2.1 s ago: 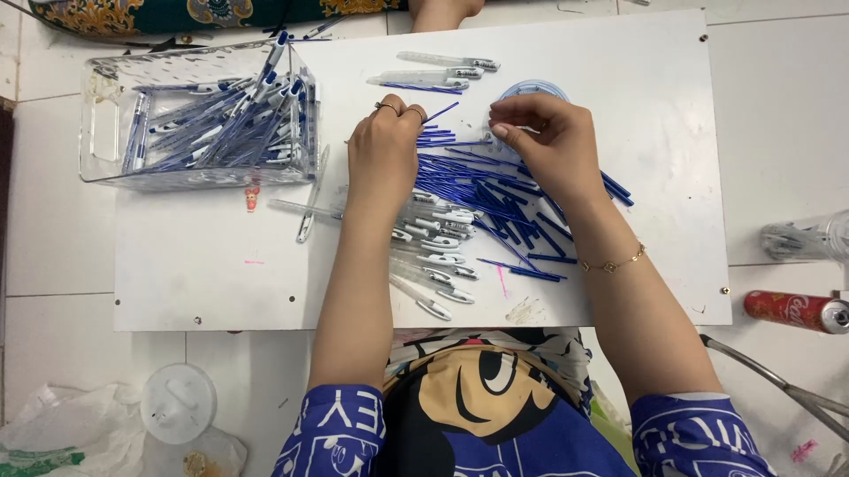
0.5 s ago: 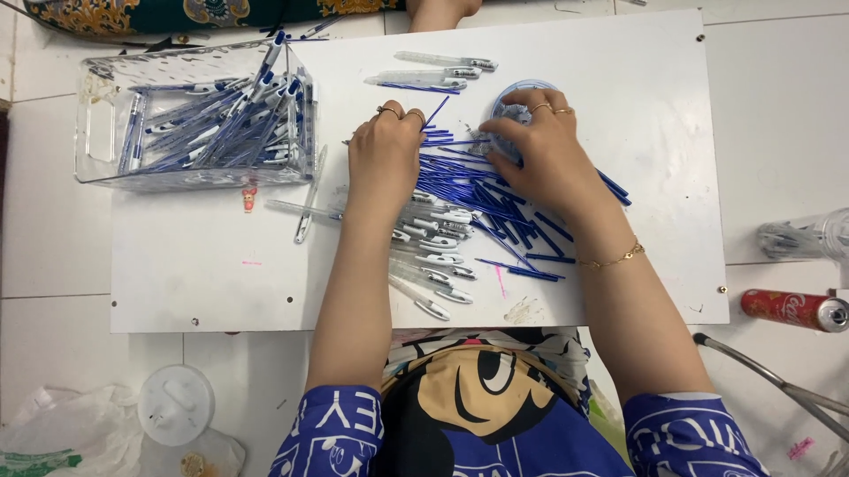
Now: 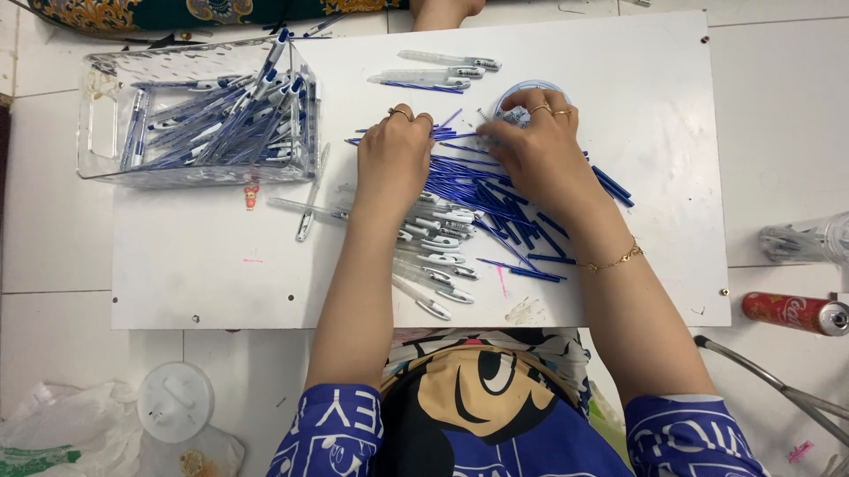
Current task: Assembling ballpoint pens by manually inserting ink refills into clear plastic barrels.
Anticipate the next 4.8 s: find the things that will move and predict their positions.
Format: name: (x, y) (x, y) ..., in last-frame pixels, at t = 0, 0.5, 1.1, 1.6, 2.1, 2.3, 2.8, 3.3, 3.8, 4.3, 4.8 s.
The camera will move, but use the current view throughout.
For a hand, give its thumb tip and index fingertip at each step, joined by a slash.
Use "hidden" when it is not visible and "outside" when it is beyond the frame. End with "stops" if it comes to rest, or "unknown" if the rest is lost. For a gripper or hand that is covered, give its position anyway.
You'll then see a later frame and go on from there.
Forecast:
left hand: (420, 140)/(422, 131) (466, 150)/(466, 134) (471, 144)/(475, 138) (475, 132)/(475, 128) (467, 120)/(467, 122) (469, 121)/(469, 121) (475, 129)/(476, 128) (485, 138)/(482, 119) (458, 164)/(463, 150) (448, 149)/(452, 146) (446, 142)/(448, 136)
right hand: (495, 146)/(482, 138) (488, 136)/(484, 126) (487, 134)/(484, 119) (480, 144)/(481, 134) (495, 127)/(499, 117) (499, 121)/(502, 115) (506, 116)/(494, 156) (504, 114)/(490, 149) (495, 124)/(497, 108) (509, 152)/(494, 145) (498, 142)/(490, 136)

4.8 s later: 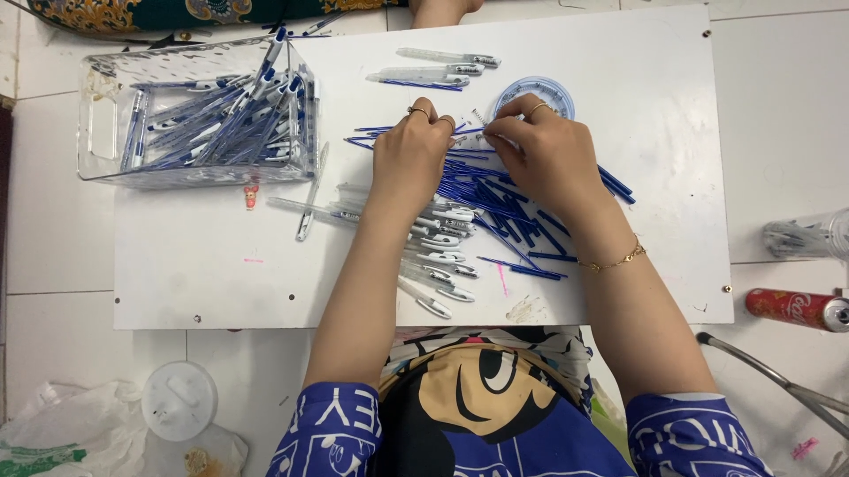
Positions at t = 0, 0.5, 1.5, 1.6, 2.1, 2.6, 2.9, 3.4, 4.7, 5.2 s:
thin blue ink refill: hidden (452, 134) (447, 132) (447, 132) (436, 104) (452, 98) (453, 102) (447, 125) (453, 117) (453, 117)
left hand: (445, 139)/(447, 133) (460, 137)/(457, 128) (416, 106)/(427, 91) (425, 124)/(412, 101) (420, 126)/(420, 128) (416, 110)/(415, 106) (439, 125)/(470, 106) (429, 124)/(444, 124) (430, 116)/(449, 108) (433, 116)/(449, 107)
right hand: (497, 138)/(489, 132) (504, 123)/(497, 121) (502, 119)/(505, 120) (502, 124)/(505, 122) (505, 123)/(502, 118) (495, 138)/(489, 125) (497, 136)/(492, 124) (495, 137)/(490, 130) (506, 128)/(499, 117) (500, 130)/(495, 119)

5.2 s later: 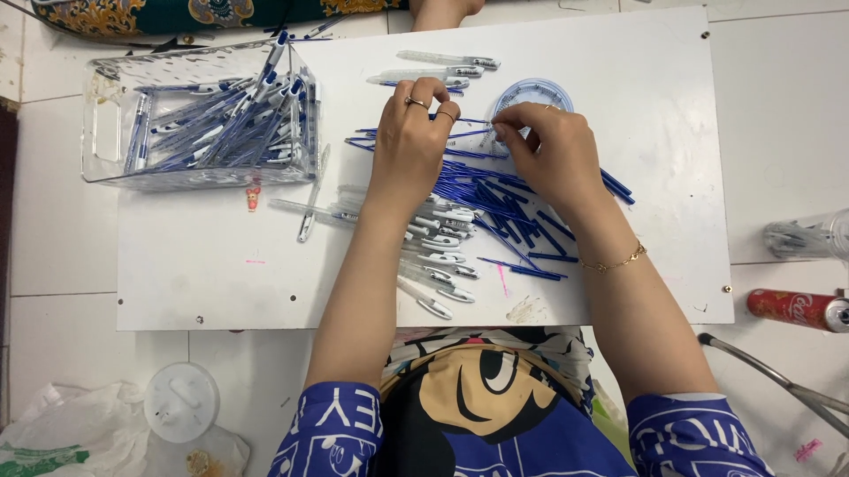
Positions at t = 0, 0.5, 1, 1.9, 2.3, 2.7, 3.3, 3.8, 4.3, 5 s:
thin blue ink refill: (454, 119) (454, 120) (466, 129) (454, 115) (448, 118) (452, 118) (466, 119) stops
dark blue pen plunger tube: hidden hidden (450, 122) (400, 111) (381, 106) (385, 108) (395, 111) stops
small metal spring: (488, 122) (489, 124) (491, 122) (495, 117) (492, 120) (493, 121) (501, 115) stops
left hand: (434, 118)/(450, 110) (435, 120)/(451, 110) (456, 125)/(473, 118) (378, 87)/(368, 44) (353, 88)/(350, 53) (359, 88)/(356, 58) (370, 88)/(374, 61) (373, 91)/(372, 65) (377, 92)/(376, 62) (374, 91)/(368, 61)
right hand: (501, 132)/(496, 121) (502, 132)/(495, 123) (496, 139)/(489, 130) (509, 122)/(500, 113) (504, 127)/(498, 118) (505, 125)/(498, 118) (512, 115)/(506, 110) (521, 111)/(515, 107) stops

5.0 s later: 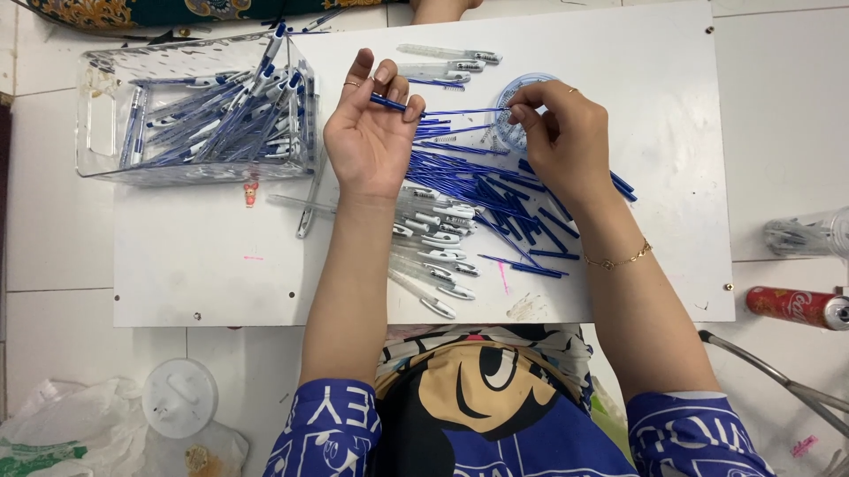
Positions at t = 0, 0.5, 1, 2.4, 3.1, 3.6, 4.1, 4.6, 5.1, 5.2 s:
thin blue ink refill: (467, 111) (446, 134) (448, 111) (453, 115) (462, 110) (435, 28) (401, 14) (474, 22) (535, 77) (535, 78)
dark blue pen plunger tube: (394, 105) (388, 101) (372, 98) (393, 103) (417, 98) (397, 59) (393, 46) (440, 60) (474, 92) (474, 93)
clear pen barrel with white clip: hidden hidden hidden hidden hidden (407, 188) (416, 187) (633, 39) (670, 58) (671, 57)
small metal spring: (505, 109) (475, 131) (488, 120) (490, 120) (493, 120) hidden hidden hidden (578, 68) (581, 69)
left hand: (371, 84)/(364, 53) (363, 84)/(357, 52) (345, 81)/(338, 55) (369, 84)/(364, 71) (385, 78)/(404, 118) (364, 68)/(396, 86) (385, 73)/(399, 62) (422, 85)/(433, 74) (456, 104)/(462, 94) (456, 102)/(462, 95)
right hand: (519, 108)/(513, 106) (491, 139)/(484, 137) (499, 125)/(494, 121) (500, 124)/(497, 121) (496, 126)/(497, 120) (467, 188)/(470, 185) (455, 192)/(457, 181) (665, 51)/(605, 75) (635, 58)/(623, 37) (635, 58)/(623, 45)

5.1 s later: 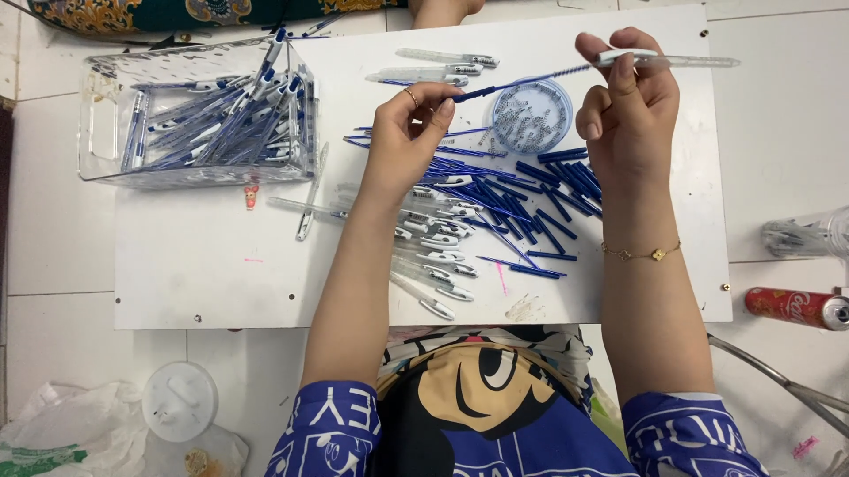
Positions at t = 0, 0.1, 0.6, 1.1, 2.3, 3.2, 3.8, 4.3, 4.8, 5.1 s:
thin blue ink refill: (533, 80) (533, 80) (533, 83) (533, 81) (535, 83) (567, 98) (565, 108) (546, 130) (548, 126) (570, 86)
dark blue pen plunger tube: (474, 94) (474, 95) (471, 94) (471, 94) (477, 99) (495, 115) (492, 122) hidden hidden hidden
clear pen barrel with white clip: (666, 60) (667, 59) (666, 62) (667, 63) (663, 66) (580, 93) (556, 111) (536, 129) (543, 126) (565, 89)
left hand: (455, 106)/(462, 96) (455, 103)/(462, 96) (452, 106)/(458, 96) (451, 107)/(457, 96) (455, 111)/(462, 102) (487, 127)/(493, 117) (493, 144)/(493, 111) (489, 148)/(494, 104) (498, 158)/(502, 108) (499, 139)/(502, 113)
right hand: (632, 60)/(620, 39) (632, 60)/(619, 48) (618, 64)/(608, 55) (616, 65)/(607, 55) (587, 65)/(587, 60) (505, 113)/(508, 105) (489, 126)/(495, 115) (489, 129)/(490, 117) (480, 129)/(487, 113) (496, 115)/(497, 102)

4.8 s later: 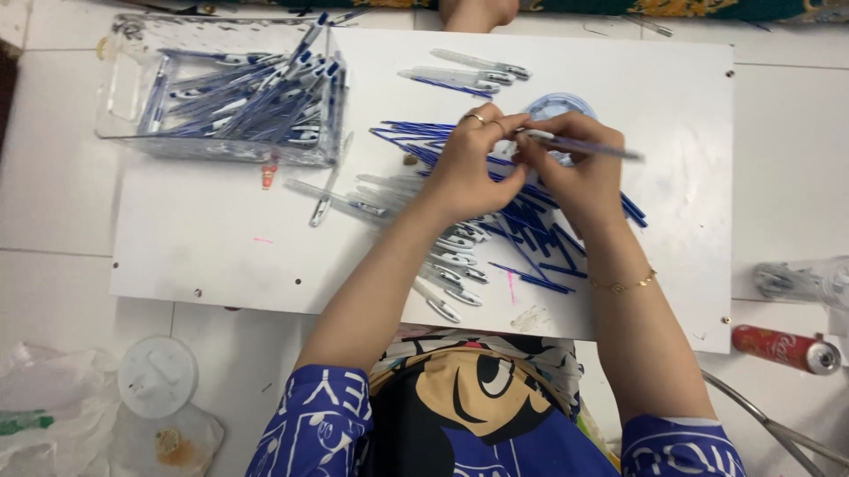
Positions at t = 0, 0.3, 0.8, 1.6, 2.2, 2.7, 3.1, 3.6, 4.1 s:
thin blue ink refill: (584, 146) (610, 110) (502, 40) (321, 47) stops
dark blue pen plunger tube: hidden hidden (474, 81) (361, 60) stops
clear pen barrel with white clip: (577, 144) (602, 112) (499, 44) (326, 48) stops
thin blue ink refill: hidden hidden hidden hidden hidden (449, 125) (459, 108) (466, 103) (469, 101)
left hand: (523, 170)/(534, 122) (526, 153)/(533, 127) (461, 86)/(472, 80) (365, 57)/(393, 52) (440, 133)/(443, 121) (457, 122)/(453, 125) (459, 95)/(435, 70) (454, 88)/(441, 75) (457, 84)/(442, 69)
right hand: (511, 140)/(521, 125) (528, 129)/(531, 116) (591, 97)/(588, 91) (552, 152)/(543, 134) (556, 144)/(553, 138) (559, 135)/(557, 131) (543, 140)/(542, 134) (518, 151)/(519, 147) (518, 146)/(522, 144)

